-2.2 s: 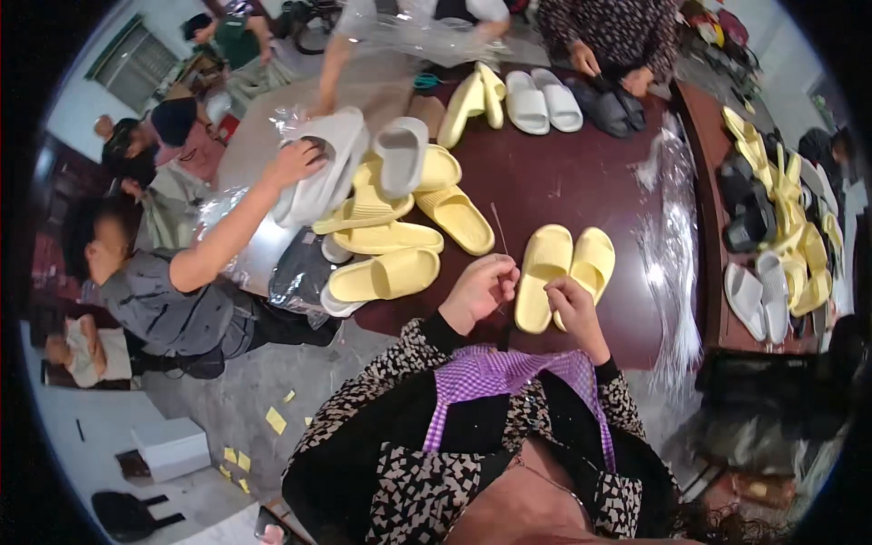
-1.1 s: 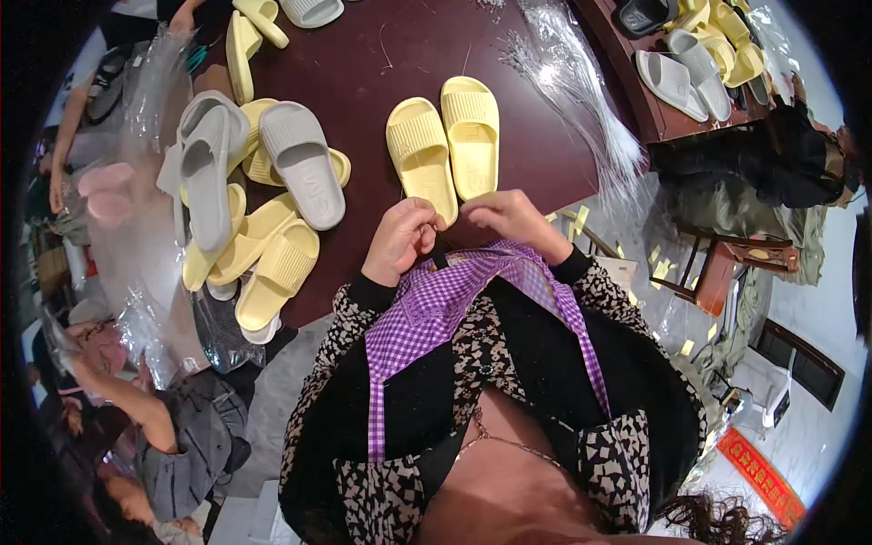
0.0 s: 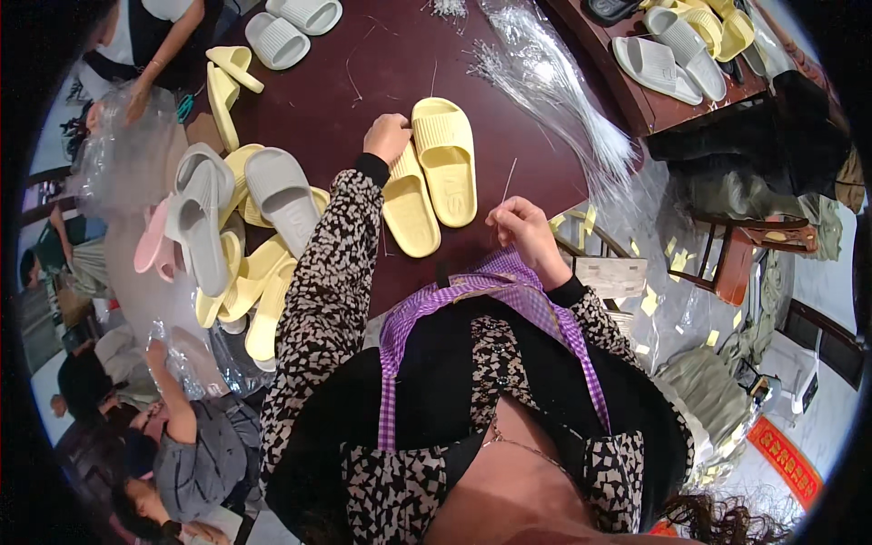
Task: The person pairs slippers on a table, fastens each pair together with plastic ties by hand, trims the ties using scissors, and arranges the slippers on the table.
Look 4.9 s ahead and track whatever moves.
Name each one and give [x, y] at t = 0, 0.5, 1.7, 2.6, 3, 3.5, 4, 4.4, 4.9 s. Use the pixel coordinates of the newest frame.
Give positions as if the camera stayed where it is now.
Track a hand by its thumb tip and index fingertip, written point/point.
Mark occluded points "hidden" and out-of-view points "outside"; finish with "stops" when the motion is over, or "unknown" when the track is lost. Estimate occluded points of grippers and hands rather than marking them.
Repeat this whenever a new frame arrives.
yellow slipper: [407, 199] [392, 186] [392, 186] [392, 186] [393, 183] [387, 177] [384, 191] [367, 186] [385, 213]
yellow slipper: [446, 159] [446, 159] [446, 159] [444, 159] [443, 160] [445, 153] [439, 175] [426, 166] [434, 180]
thin plastic tie: [508, 184] [509, 176] [457, 184] hidden hidden [436, 81] [395, 99] [363, 115] [369, 142]
left hand: [406, 127]/[399, 120] [297, 78]/[301, 74] [423, 239]/[434, 230] [435, 220]/[429, 224] [424, 201]/[420, 206] [419, 193]/[418, 192] [421, 196]/[418, 191] [406, 192]/[404, 182] [369, 163]/[366, 150]
right hand: [498, 211]/[498, 216] [499, 203]/[499, 208] [487, 149]/[481, 154] [458, 162]/[462, 166] [464, 158]/[463, 148] [451, 95]/[457, 95] [384, 132]/[384, 131] [371, 126]/[372, 127] [375, 145]/[375, 147]

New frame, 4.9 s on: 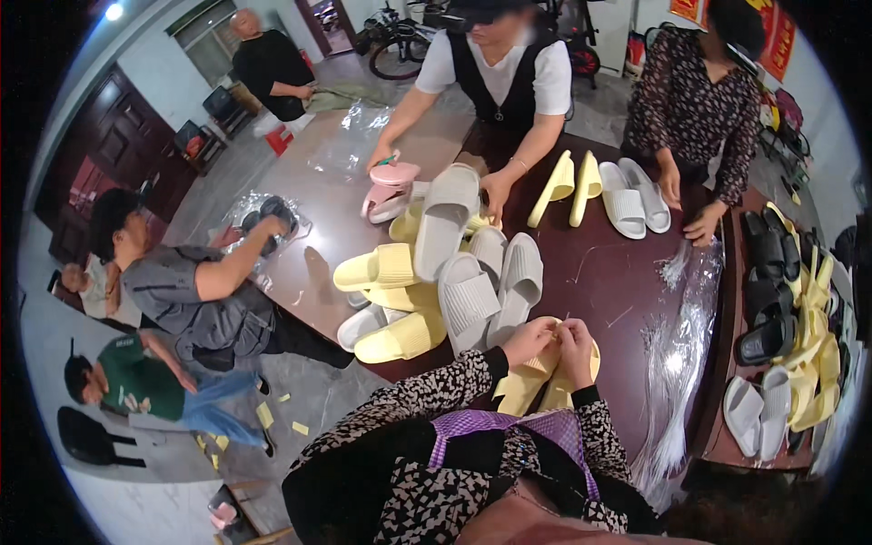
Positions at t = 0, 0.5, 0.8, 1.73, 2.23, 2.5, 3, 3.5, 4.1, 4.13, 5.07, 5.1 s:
yellow slipper: [529, 371] [521, 381] [512, 387] [520, 388] [522, 384] [516, 389] [518, 385] [517, 385] [520, 387] [518, 386] [502, 396] [502, 396]
yellow slipper: [567, 381] [559, 395] [546, 398] [548, 412] [550, 410] [547, 410] [552, 404] [551, 404] [552, 406] [552, 406] [528, 418] [528, 418]
thin plastic tie: [563, 322] [551, 326] [550, 330] [552, 334] [552, 335] [552, 336] [555, 336] [553, 341] [556, 341] [556, 341] hidden hidden
left hand: [549, 333]/[555, 323] [546, 338]/[552, 335] [544, 336]/[547, 338] [547, 327]/[548, 329] [546, 327]/[550, 329] [547, 333]/[549, 337] [551, 333]/[550, 336] [550, 338]/[548, 340] [551, 340]/[551, 339] [551, 340]/[551, 339] [350, 350]/[424, 205] [347, 346]/[418, 195]
right hand: [564, 327]/[563, 328] [557, 329]/[556, 328] [558, 332]/[555, 332] [558, 342]/[559, 338] [561, 339]/[561, 336] [560, 342]/[560, 341] [561, 340]/[561, 341] [558, 344]/[559, 344] [561, 344]/[562, 345] [560, 343]/[562, 345] [594, 356]/[598, 348] [595, 358]/[598, 349]

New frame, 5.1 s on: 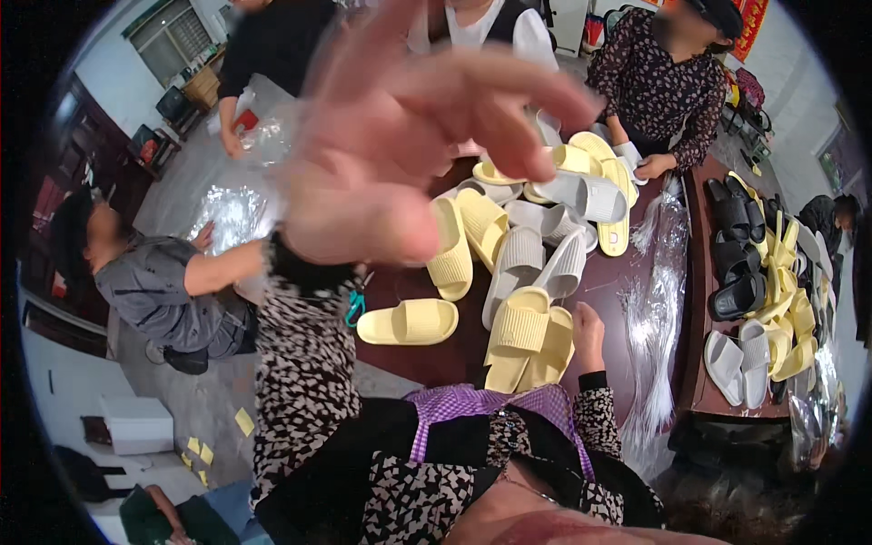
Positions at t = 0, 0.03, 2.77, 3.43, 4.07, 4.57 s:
yellow slipper: [549, 350] [549, 350] [549, 350] [562, 348] [563, 332] [562, 333]
right hand: [577, 314]/[579, 306] [577, 315]/[580, 308] [779, 407]/[790, 379] [531, 372]/[544, 360] [542, 340]/[545, 334] [540, 340]/[541, 334]

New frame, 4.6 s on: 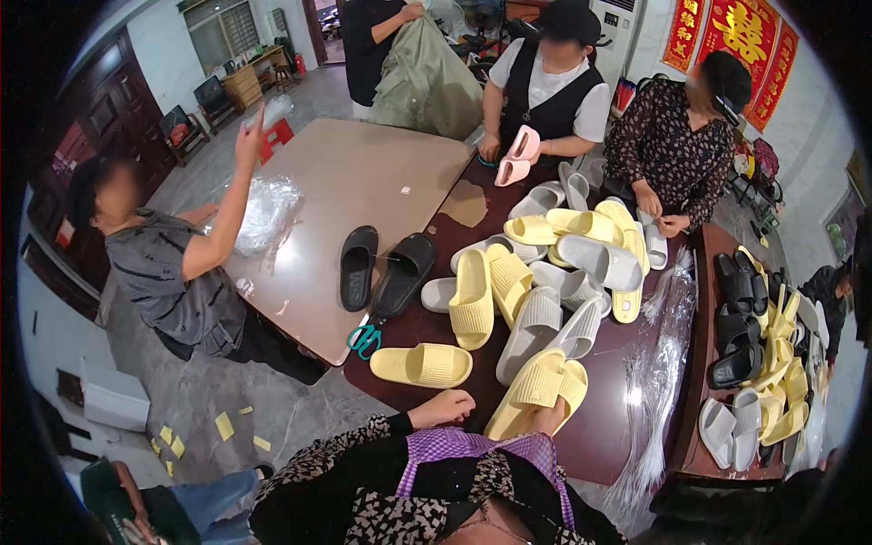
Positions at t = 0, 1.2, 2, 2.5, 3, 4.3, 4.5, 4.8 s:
yellow slipper: [527, 392] [558, 396] [548, 396] [547, 390] [551, 388] [599, 389] [636, 391] [767, 372]
yellow slipper: [570, 390] [600, 385] [591, 381] [590, 374] [593, 374] [637, 378] [673, 392] [795, 399]
yellow slipper: [421, 365] [421, 365] [421, 365] [402, 358] [404, 360] [440, 355] stops
left hand: [472, 403]/[473, 409] [470, 401]/[471, 408] [466, 400]/[466, 406] [417, 375]/[418, 375] [395, 369]/[398, 361] [432, 374]/[431, 366] [421, 377]/[422, 371] [429, 379]/[428, 374]
right hand: [547, 395]/[548, 389] [578, 397]/[582, 386] [572, 397]/[578, 386] [565, 395]/[582, 385] [569, 395]/[581, 385] [612, 399]/[620, 389] [650, 393]/[656, 386] [769, 376]/[774, 369]

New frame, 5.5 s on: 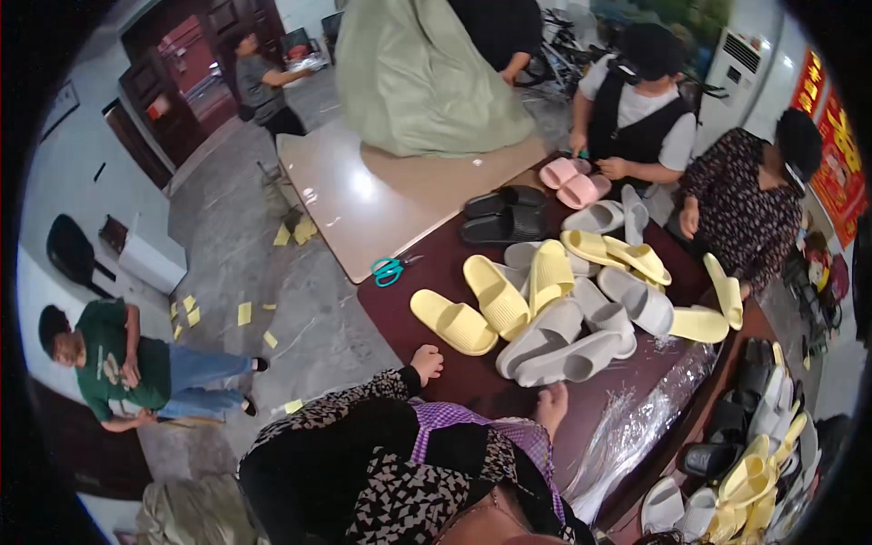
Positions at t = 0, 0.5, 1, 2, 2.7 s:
yellow slipper: [454, 322] [454, 322] [454, 322] [455, 333] [462, 362]
yellow slipper: [496, 296] [496, 296] [496, 296] [496, 296] [489, 322]
left hand: [439, 357]/[436, 349] [420, 357]/[420, 352] [411, 331]/[410, 321] [454, 344]/[462, 338] [426, 332]/[430, 325]
right hand: [549, 390]/[558, 381] [500, 396]/[503, 391] [481, 390]/[484, 384] [487, 336]/[493, 328] [496, 362]/[496, 357]

